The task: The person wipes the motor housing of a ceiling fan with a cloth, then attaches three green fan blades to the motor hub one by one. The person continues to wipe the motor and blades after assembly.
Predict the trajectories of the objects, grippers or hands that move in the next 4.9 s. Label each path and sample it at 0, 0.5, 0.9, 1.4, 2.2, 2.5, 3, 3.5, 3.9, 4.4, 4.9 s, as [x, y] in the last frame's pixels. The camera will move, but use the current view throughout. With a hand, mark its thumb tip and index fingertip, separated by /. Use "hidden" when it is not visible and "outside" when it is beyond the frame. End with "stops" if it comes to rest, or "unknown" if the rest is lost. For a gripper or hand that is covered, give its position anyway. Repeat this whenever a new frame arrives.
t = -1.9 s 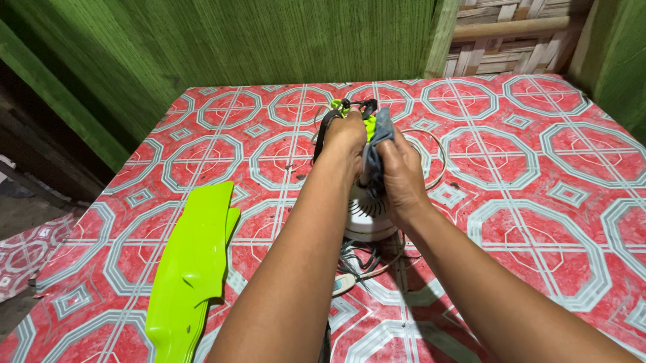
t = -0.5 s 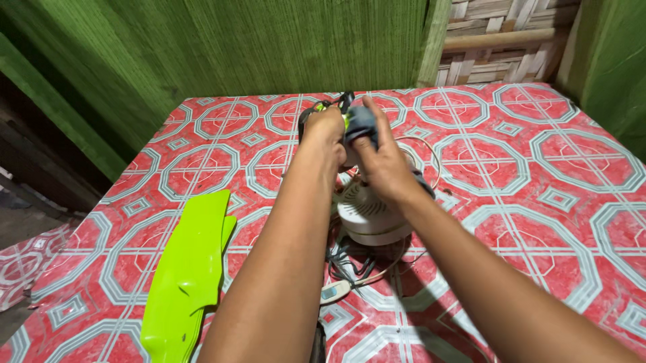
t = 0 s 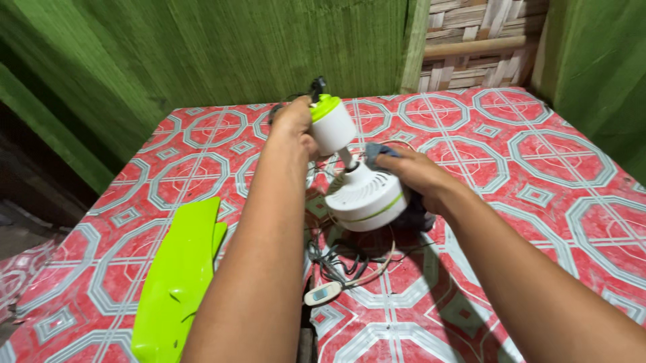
white ceiling fan motor unit: [365, 197] [372, 176] [361, 165] [357, 150] [364, 154] [368, 143] [353, 157] [343, 161] [344, 162] [341, 166] [348, 160]
blue-gray cloth: [406, 197] [410, 203] [398, 196] [380, 143] [405, 178] [401, 177] [400, 194] [375, 190] [386, 202] [382, 206] [380, 191]
left hand: [313, 95]/[323, 99] [327, 125]/[335, 156] [334, 145]/[358, 148] [340, 133]/[354, 133] [335, 124]/[351, 136] [354, 133]/[350, 137] [338, 148]/[342, 143] [327, 151]/[330, 150] [328, 151]/[332, 153] [328, 157]/[320, 149] [332, 152]/[316, 143]
right hand: [378, 161]/[373, 160] [394, 144]/[390, 157] [389, 132]/[389, 143] [380, 144]/[394, 110] [403, 120]/[378, 135] [411, 127]/[392, 140] [385, 139]/[384, 134] [383, 158]/[377, 143] [379, 145]/[377, 135] [368, 163]/[367, 144] [382, 156]/[380, 141]

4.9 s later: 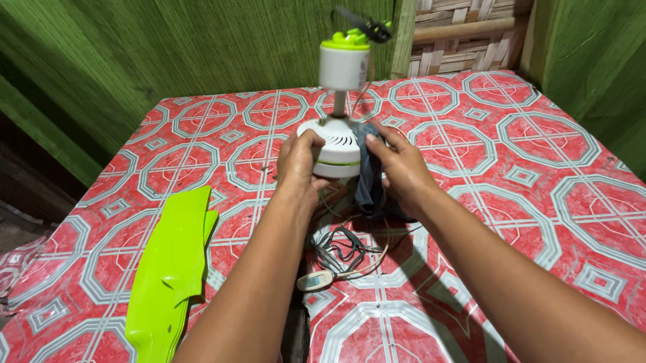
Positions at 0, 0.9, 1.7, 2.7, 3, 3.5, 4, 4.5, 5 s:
white ceiling fan motor unit: [337, 146] [340, 115] [337, 154] [344, 139] [329, 140] [335, 140] [348, 139] [357, 135] [339, 134]
blue-gray cloth: [369, 176] [350, 175] [363, 175] [384, 176] [354, 132] [357, 142] [371, 174] [384, 181] [397, 121]
left hand: [320, 138]/[304, 129] [327, 121]/[311, 105] [323, 141]/[334, 142] [318, 125]/[334, 132] [312, 124]/[329, 130] [323, 121]/[337, 124] [326, 126]/[340, 130] [323, 122]/[335, 132] [330, 110]/[347, 112]
right hand: [370, 142]/[369, 127] [348, 142]/[344, 125] [364, 143]/[362, 130] [386, 125]/[375, 123] [350, 153]/[346, 132] [353, 155]/[352, 140] [377, 139]/[383, 126] [403, 115]/[387, 119] [348, 149]/[348, 116]

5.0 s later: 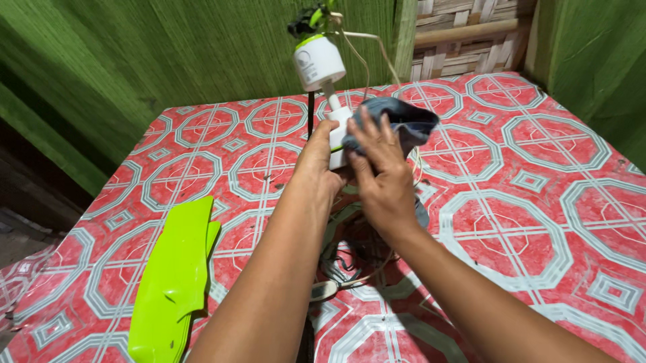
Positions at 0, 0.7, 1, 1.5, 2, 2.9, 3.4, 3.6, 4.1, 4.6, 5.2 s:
white ceiling fan motor unit: [343, 139] [365, 144] [367, 150] [368, 159] [345, 153] [345, 138] [371, 153] [372, 161] [351, 154] [369, 152] [354, 143]
blue-gray cloth: [402, 126] [391, 190] [406, 190] [405, 200] [393, 145] [359, 186] [394, 192] [408, 194] [406, 135] [400, 180] [401, 164]
left hand: [334, 116]/[351, 116] [346, 119]/[353, 128] [321, 122]/[341, 137] [338, 138]/[349, 142] [332, 134]/[335, 141] [328, 128]/[330, 133] [360, 139]/[362, 146] [366, 131]/[370, 143] [335, 136]/[334, 149] [346, 127]/[355, 134] [322, 128]/[336, 138]
right hand: [353, 155]/[352, 122] [399, 117]/[386, 125] [394, 128]/[393, 135] [405, 117]/[395, 134] [358, 145]/[355, 144] [367, 168]/[359, 142] [405, 121]/[395, 123] [411, 125]/[400, 138] [365, 146]/[372, 136] [416, 115]/[391, 127] [414, 106]/[402, 117]

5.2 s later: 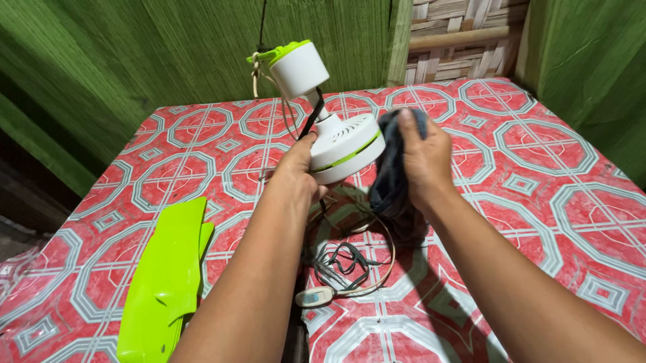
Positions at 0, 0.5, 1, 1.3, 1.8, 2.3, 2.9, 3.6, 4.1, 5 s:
white ceiling fan motor unit: [345, 147] [335, 146] [360, 150] [357, 155] [342, 157] [352, 145] [346, 124] [356, 110] [342, 126] [325, 110]
blue-gray cloth: [392, 169] [356, 195] [390, 189] [392, 194] [399, 155] [386, 158] [383, 134] [381, 187] [388, 165] [350, 206]
left hand: [312, 132]/[327, 142] [317, 128]/[333, 132] [338, 124]/[350, 134] [338, 125]/[350, 138] [335, 132]/[350, 138] [334, 108]/[357, 139] [318, 87]/[341, 124] [325, 89]/[354, 116] [315, 97]/[339, 116] [301, 79]/[338, 94]
right hand: [404, 111]/[392, 122] [352, 158]/[349, 134] [407, 113]/[389, 120] [383, 115]/[370, 117] [351, 148]/[355, 132] [413, 91]/[397, 115] [423, 72]/[383, 71] [391, 99]/[396, 85] [392, 85]/[390, 83] [322, 161]/[318, 146]

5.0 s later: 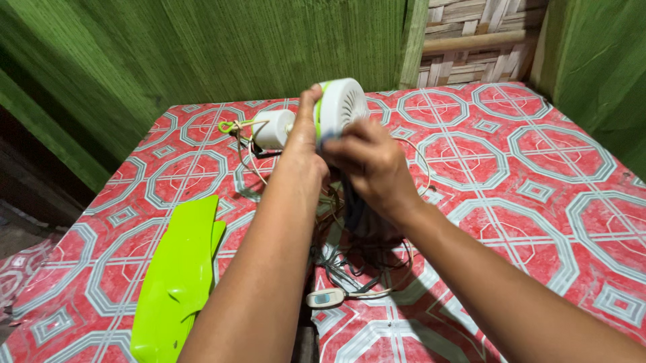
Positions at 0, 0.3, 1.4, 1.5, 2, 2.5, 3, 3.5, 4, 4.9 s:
white ceiling fan motor unit: [339, 111] [328, 108] [348, 122] [351, 125] [340, 119] [347, 120] [337, 117] [355, 121] [364, 155] [332, 192]
blue-gray cloth: [363, 207] [379, 196] [381, 190] [384, 190] [382, 201] [391, 182] [381, 191] [388, 192] [409, 210] [409, 210]
lime green fan blade: [176, 278] [176, 278] [176, 278] [176, 278] [176, 278] [176, 278] [176, 278] [176, 278] [176, 278] [216, 270]
left hand: [316, 79]/[352, 96] [285, 75]/[338, 100] [307, 89]/[354, 112] [313, 92]/[356, 118] [306, 87]/[356, 108] [301, 87]/[356, 107] [282, 89]/[343, 100] [305, 92]/[360, 102] [372, 147]/[352, 147] [268, 214]/[258, 196]
right hand: [336, 161]/[333, 146] [377, 138]/[377, 125] [388, 113]/[391, 110] [384, 106]/[386, 101] [361, 127]/[358, 120] [378, 92]/[378, 86] [389, 123]/[389, 117] [398, 119]/[401, 117] [410, 166]/[420, 166] [344, 186]/[368, 183]

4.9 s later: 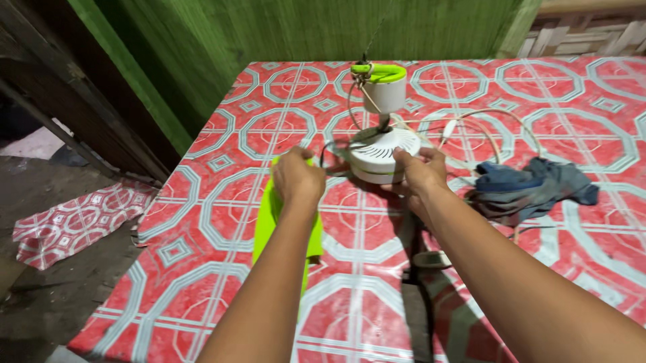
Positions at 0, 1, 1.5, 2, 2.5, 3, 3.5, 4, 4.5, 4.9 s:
white ceiling fan motor unit: [384, 154] [324, 153] [319, 149] [332, 146] [350, 122] [343, 121] [345, 124] [349, 132] [351, 136] [354, 137]
lime green fan blade: [275, 217] [280, 197] [411, 149] [441, 130] [462, 112] [465, 109] [480, 120] [485, 118] [487, 111] [488, 110]
left hand: [320, 172]/[309, 154] [263, 162]/[266, 163] [317, 162]/[298, 148] [354, 170]/[314, 142] [366, 129]/[332, 117] [358, 124]/[323, 116] [357, 129]/[334, 117] [355, 139]/[341, 124] [354, 150]/[343, 127] [352, 151]/[344, 129]
right hand: [395, 150]/[418, 149] [292, 179]/[294, 188] [425, 152]/[422, 149] [431, 144]/[435, 137] [444, 119]/[448, 116] [446, 122]/[444, 124] [466, 107]/[455, 116] [472, 106]/[460, 116] stops

